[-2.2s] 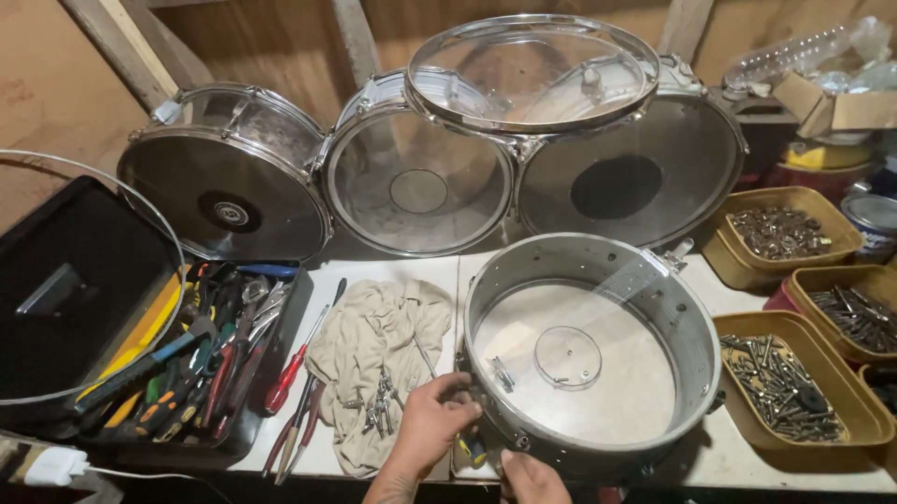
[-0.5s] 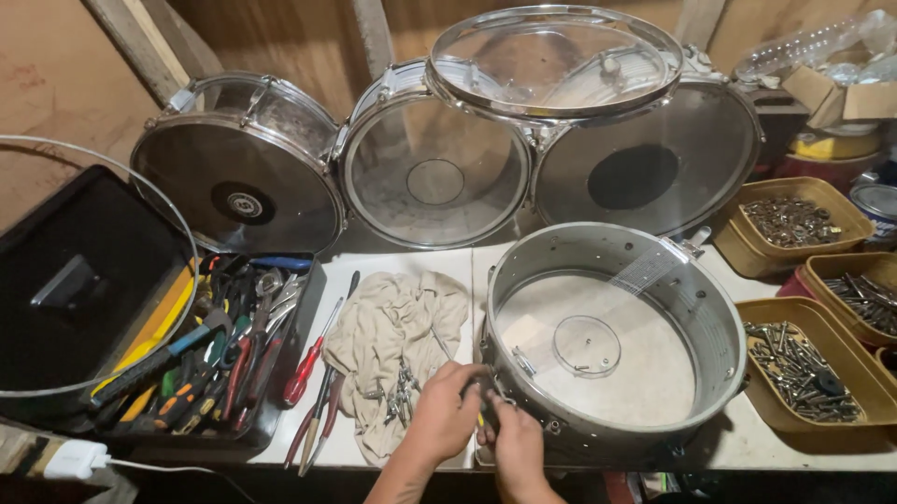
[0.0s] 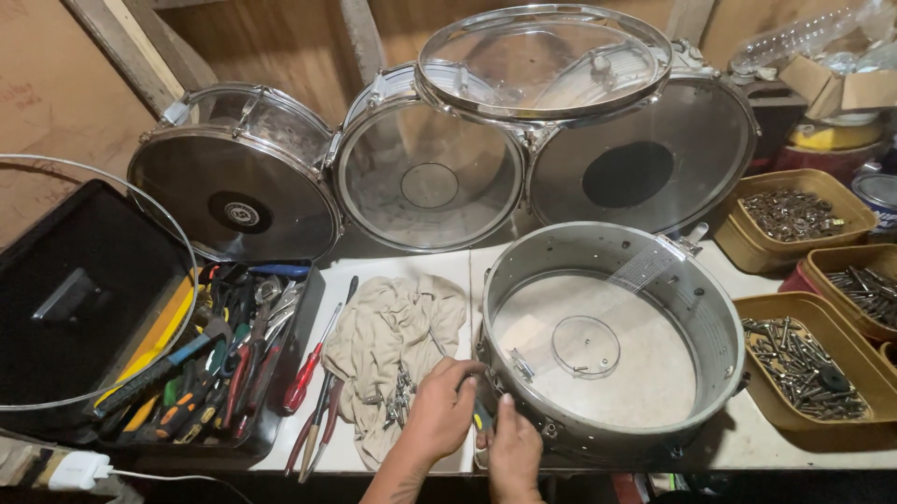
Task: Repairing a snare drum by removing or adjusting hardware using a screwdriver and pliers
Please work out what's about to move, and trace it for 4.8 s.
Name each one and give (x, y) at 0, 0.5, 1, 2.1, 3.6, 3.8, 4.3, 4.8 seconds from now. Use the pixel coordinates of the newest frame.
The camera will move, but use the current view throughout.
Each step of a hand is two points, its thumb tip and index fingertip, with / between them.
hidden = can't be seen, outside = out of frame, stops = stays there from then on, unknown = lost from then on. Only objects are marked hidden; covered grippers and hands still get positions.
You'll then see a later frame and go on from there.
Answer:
left hand: (469, 378)/(484, 367) (469, 374)/(482, 369) (484, 384)/(495, 373) (486, 398)/(498, 385) (484, 399)/(492, 386) (477, 388)/(490, 374) (492, 387)/(492, 381) (490, 394)/(495, 380)
right hand: (508, 397)/(483, 435) (501, 397)/(481, 418) (493, 401)/(489, 397) (501, 396)/(490, 413) (499, 407)/(489, 397) (500, 406)/(481, 418) (501, 407)/(489, 438) (498, 407)/(502, 430)

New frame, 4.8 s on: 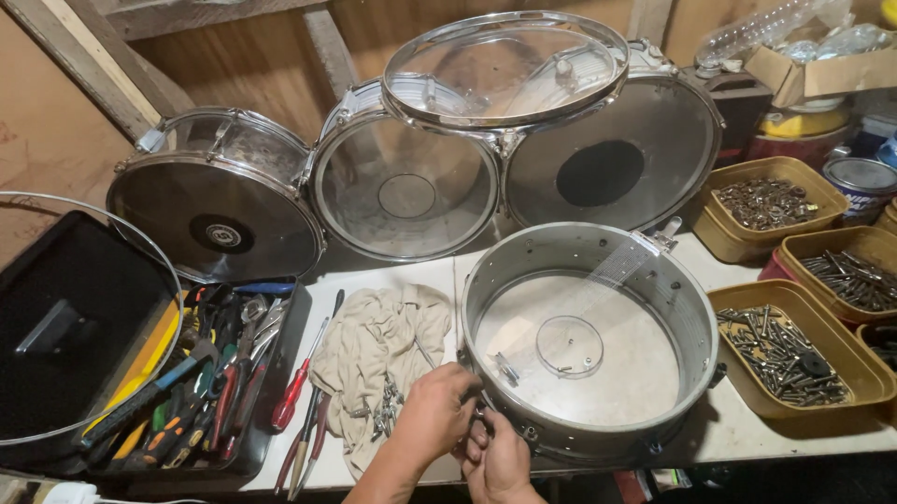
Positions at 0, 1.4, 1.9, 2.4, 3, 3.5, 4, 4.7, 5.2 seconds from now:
left hand: (475, 398)/(480, 384) (466, 392)/(466, 390) (465, 401)/(474, 388) (462, 419)/(469, 391) (465, 398)/(465, 391) stops
right hand: (486, 410)/(490, 433) (481, 415)/(476, 394) stops

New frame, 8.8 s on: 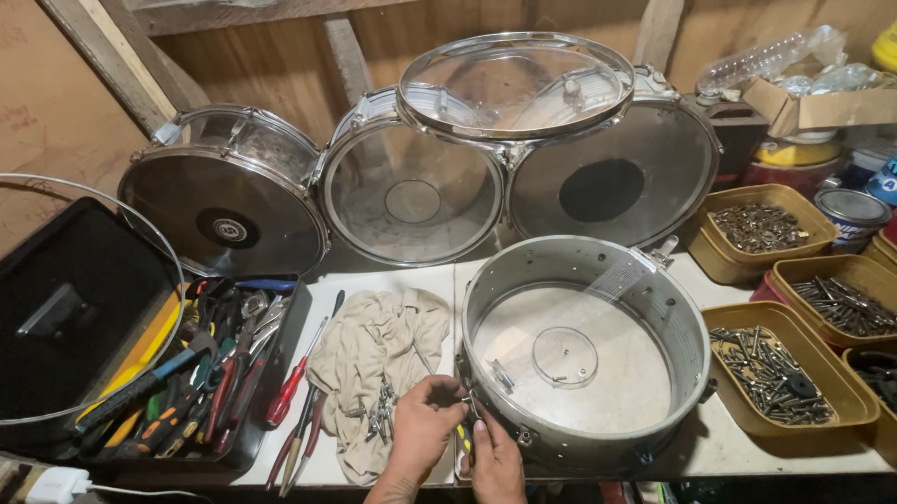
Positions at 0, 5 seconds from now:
left hand: (465, 406)/(460, 385) (403, 398)/(409, 403)
right hand: (479, 423)/(474, 400) (707, 465)/(721, 464)

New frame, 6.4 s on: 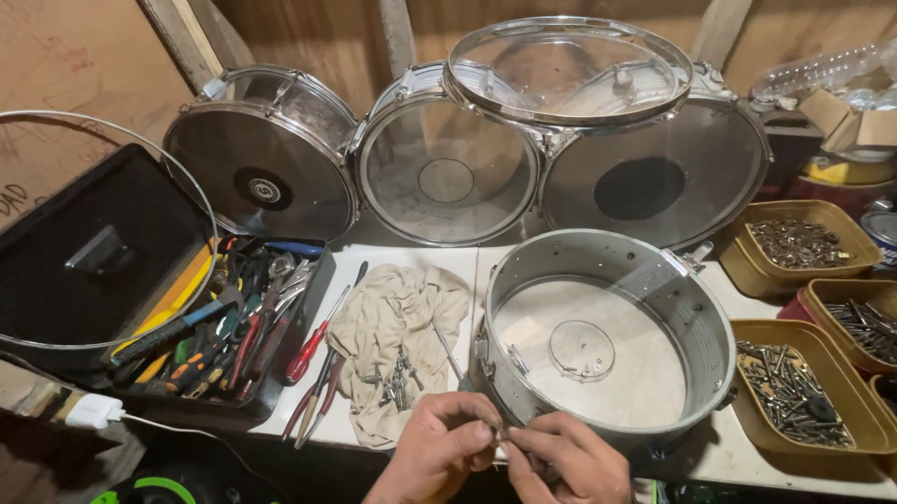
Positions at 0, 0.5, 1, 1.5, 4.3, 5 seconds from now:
small metal strainer clamp: (502, 435) (511, 448) (516, 453) (521, 462) (505, 490) (551, 485)
left hand: (491, 429)/(494, 431) (505, 453)/(500, 440) (505, 460)/(499, 448) (508, 464)/(504, 458) (496, 499)/(491, 488) (549, 496)/(544, 484)
right hand: (504, 439)/(507, 436) (527, 446)/(526, 438) (528, 445)/(533, 435) (534, 449)/(536, 443) (513, 484)/(511, 488) (562, 489)/(559, 477)

